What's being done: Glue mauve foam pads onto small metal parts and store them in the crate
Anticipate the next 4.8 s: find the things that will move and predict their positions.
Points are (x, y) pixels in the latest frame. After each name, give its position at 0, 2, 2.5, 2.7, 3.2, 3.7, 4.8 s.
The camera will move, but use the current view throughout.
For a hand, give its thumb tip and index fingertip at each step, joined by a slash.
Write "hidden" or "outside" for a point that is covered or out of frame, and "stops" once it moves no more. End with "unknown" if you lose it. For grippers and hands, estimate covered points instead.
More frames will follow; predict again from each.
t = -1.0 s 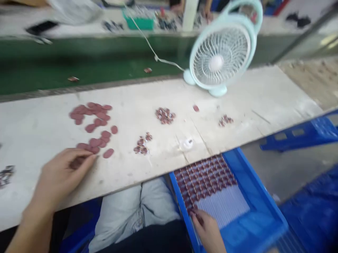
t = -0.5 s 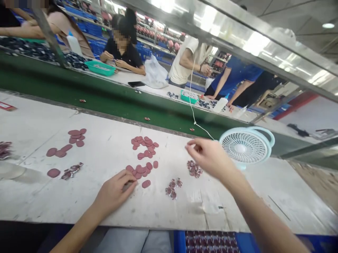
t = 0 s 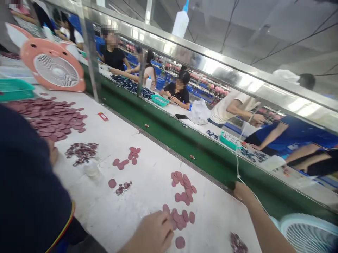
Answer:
left hand: (171, 234)/(173, 235) (230, 243)/(235, 242) outside outside outside outside outside

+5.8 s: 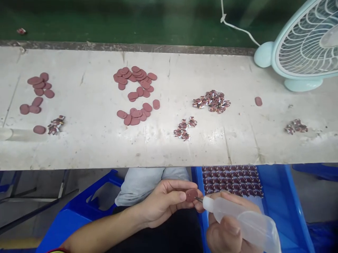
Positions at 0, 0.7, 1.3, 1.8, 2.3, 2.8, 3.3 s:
clear plastic glue bottle: (263, 226) (242, 227) (259, 195) (252, 162) (248, 141) stops
mauve oval foam pad: (191, 195) (189, 194) (185, 191) (156, 171) (153, 173) (166, 178) (169, 182)
left hand: (189, 195)/(196, 187) (186, 195)/(193, 186) (182, 194)/(190, 183) (153, 173)/(158, 163) (149, 173)/(155, 164) (163, 186)/(167, 171) (167, 190)/(166, 183)

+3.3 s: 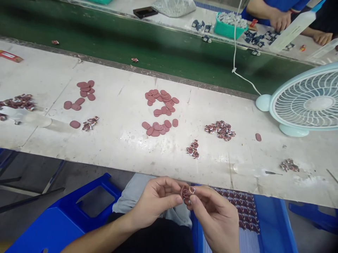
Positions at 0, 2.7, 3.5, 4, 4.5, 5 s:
clear plastic glue bottle: (248, 170) (248, 170) (257, 154) (239, 211) (248, 222) (243, 219)
right hand: (190, 196)/(188, 191) (292, 229)/(256, 211) (253, 158)/(269, 157) (269, 211)/(228, 198) (240, 214)/(228, 198) (230, 207)/(224, 195)

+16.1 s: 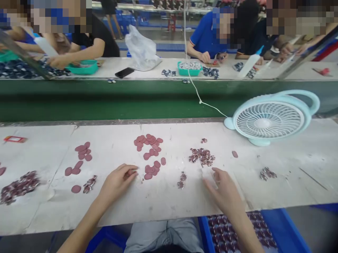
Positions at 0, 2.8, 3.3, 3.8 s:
clear plastic glue bottle: (209, 176) outside outside (226, 251)
left hand: (136, 173)/(138, 169) (175, 242)/(179, 232) stops
right hand: (205, 178)/(211, 168) (197, 252)/(201, 233) outside/(200, 237) (212, 251)/(207, 235)

